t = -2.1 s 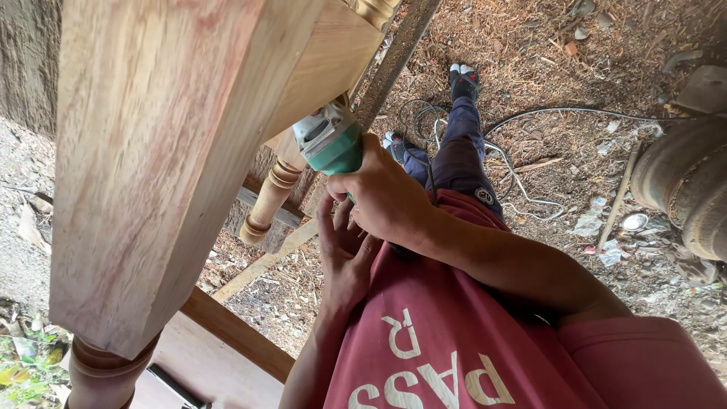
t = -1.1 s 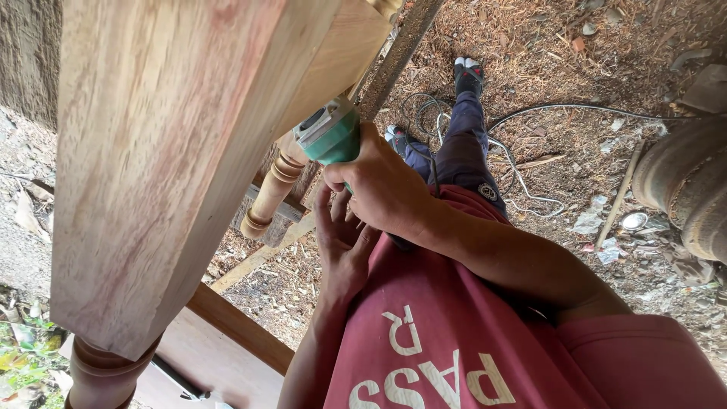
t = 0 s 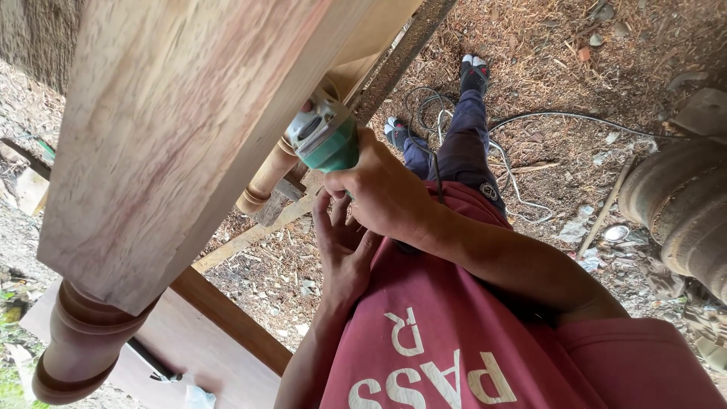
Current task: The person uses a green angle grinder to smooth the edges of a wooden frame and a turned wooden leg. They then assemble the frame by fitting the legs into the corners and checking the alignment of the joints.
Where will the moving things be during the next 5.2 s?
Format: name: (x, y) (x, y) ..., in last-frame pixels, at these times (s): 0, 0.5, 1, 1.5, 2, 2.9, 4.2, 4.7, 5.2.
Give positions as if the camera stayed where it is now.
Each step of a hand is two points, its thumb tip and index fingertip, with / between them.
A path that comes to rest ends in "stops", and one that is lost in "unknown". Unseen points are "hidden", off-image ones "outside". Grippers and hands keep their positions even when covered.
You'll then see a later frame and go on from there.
green angle grinder: (331, 144) (363, 123) (363, 125) (349, 142) (339, 150) (370, 124) (334, 155) (323, 169) (314, 178)
U-shaped wooden frame with turned legs: (233, 91) (237, 66) (236, 67) (201, 106) (201, 112) (238, 73) (199, 140) (199, 152) (199, 159)
left hand: (381, 227)/(335, 185) (406, 214)/(361, 165) (410, 215)/(363, 166) (395, 224)/(348, 179) (389, 226)/(343, 185) (415, 211)/(369, 162) (381, 232)/(335, 190) (371, 243)/(323, 201) (360, 251)/(314, 210)
right hand: (352, 196)/(339, 194) (385, 181)/(368, 177) (386, 185)/(368, 177) (373, 195)/(355, 189) (368, 196)/(347, 194) (393, 179)/(376, 175) (363, 203)/(344, 203) (354, 213)/(333, 213) (342, 220)/(322, 222)

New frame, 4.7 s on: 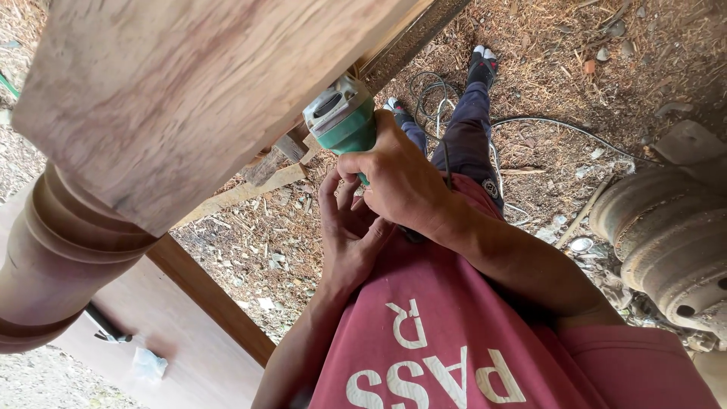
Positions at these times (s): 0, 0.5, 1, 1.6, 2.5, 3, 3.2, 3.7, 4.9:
green angle grinder: (349, 128) (334, 139) (315, 189) (415, 218) outside outside outside outside outside
U-shaped wooden frame with turned legs: (216, 80) (212, 90) (294, 56) (341, 11) outside outside outside outside outside
left hand: (394, 216)/(346, 164) (380, 224)/(333, 173) (278, 213)/(337, 181) (428, 283)/(447, 246) (520, 20)/(409, 21) outside outside outside outside
right hand: (373, 183)/(354, 179) (358, 189)/(339, 187) (351, 216)/(324, 229) (464, 229)/(422, 247) outside outside outside outside outside

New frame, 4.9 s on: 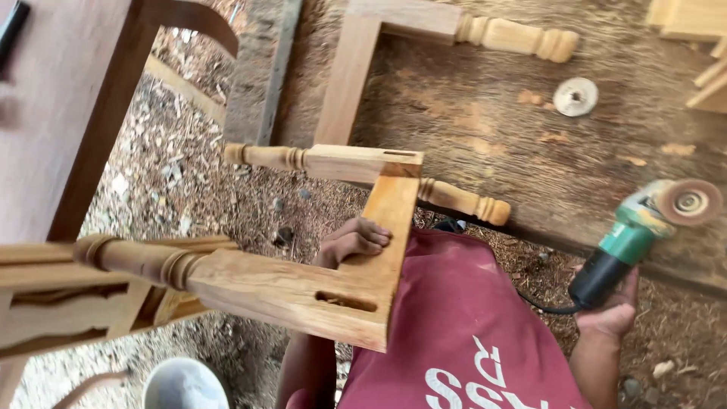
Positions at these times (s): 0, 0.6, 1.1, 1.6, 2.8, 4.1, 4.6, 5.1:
green angle grinder: (632, 239) (617, 235) stops
U-shaped wooden frame with turned legs: (384, 233) (370, 236) (278, 99) (214, 5) (345, 66) (338, 65) stops
left hand: (365, 256)/(381, 251) (364, 250)/(372, 248) (296, 116)/(261, 75) outside (325, 99)/(341, 103) (350, 110)/(326, 94) (346, 110)/(323, 96) (345, 109)/(319, 96)
right hand: (635, 275)/(630, 259) (630, 313)/(651, 292) (617, 331)/(671, 296) (562, 194)/(537, 149) (610, 12)/outside (500, 200)/(493, 189) (500, 205)/(496, 191) (498, 210)/(495, 192)

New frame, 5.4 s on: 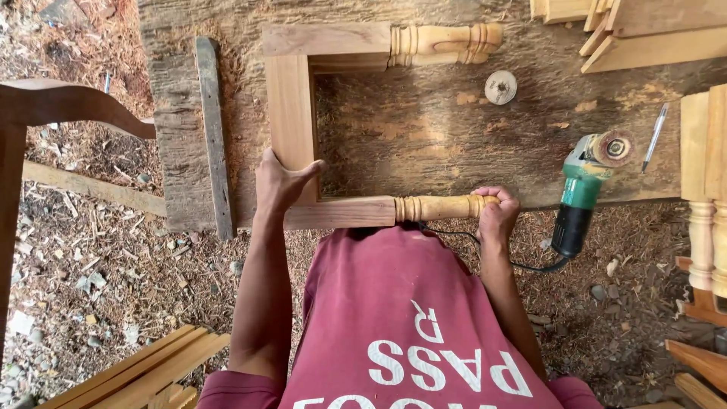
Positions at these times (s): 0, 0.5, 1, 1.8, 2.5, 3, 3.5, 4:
U-shaped wooden frame with turned legs: (291, 125) (288, 132) (295, 134) (295, 135) (290, 128) (285, 122) (288, 133) (295, 140)
left hand: (322, 164)/(285, 157) (279, 221)/(283, 208) (277, 222)/(275, 209) (291, 231)/(281, 194) (287, 227)/(278, 193) (292, 214)/(294, 208) (354, 73)/(344, 7) (352, 53)/(360, 53)
right hand: (487, 207)/(478, 193) (488, 195)/(481, 195) (489, 195)/(480, 198) (493, 197)/(481, 193) (495, 209)/(501, 187) (407, 228)/(392, 223) (421, 238)/(394, 224) (417, 241)/(393, 224)

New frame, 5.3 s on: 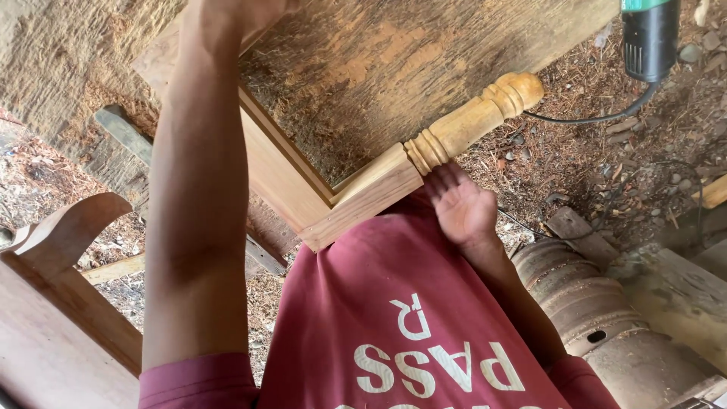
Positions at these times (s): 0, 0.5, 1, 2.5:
U-shaped wooden frame with turned legs: (273, 165) (294, 188) (282, 184) (284, 178)
right hand: (470, 184)/(445, 162) (491, 191)/(466, 148) (475, 173)/(472, 150) (386, 176)/(391, 161)

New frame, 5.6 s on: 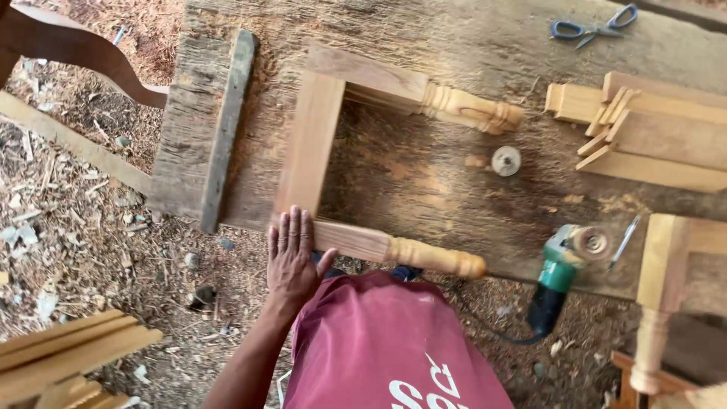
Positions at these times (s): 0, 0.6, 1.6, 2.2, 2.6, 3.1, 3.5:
U-shaped yellowish wooden frame with turned legs: hidden (355, 166) (284, 145) (300, 160) (290, 159) (284, 175) (308, 231)
left hand: (338, 252)/(306, 212) (267, 295)/(276, 202) (258, 229)/(260, 188) (345, 130)/(342, 80) (360, 99)/(356, 48) (335, 103)/(321, 70) (269, 132)/(240, 109)
right hand: outside (360, 223)/(372, 189) (278, 225)/(290, 173) (423, 345)/(404, 303) (448, 367)/(432, 326) (392, 310)/(399, 252) (466, 237)/(474, 192)

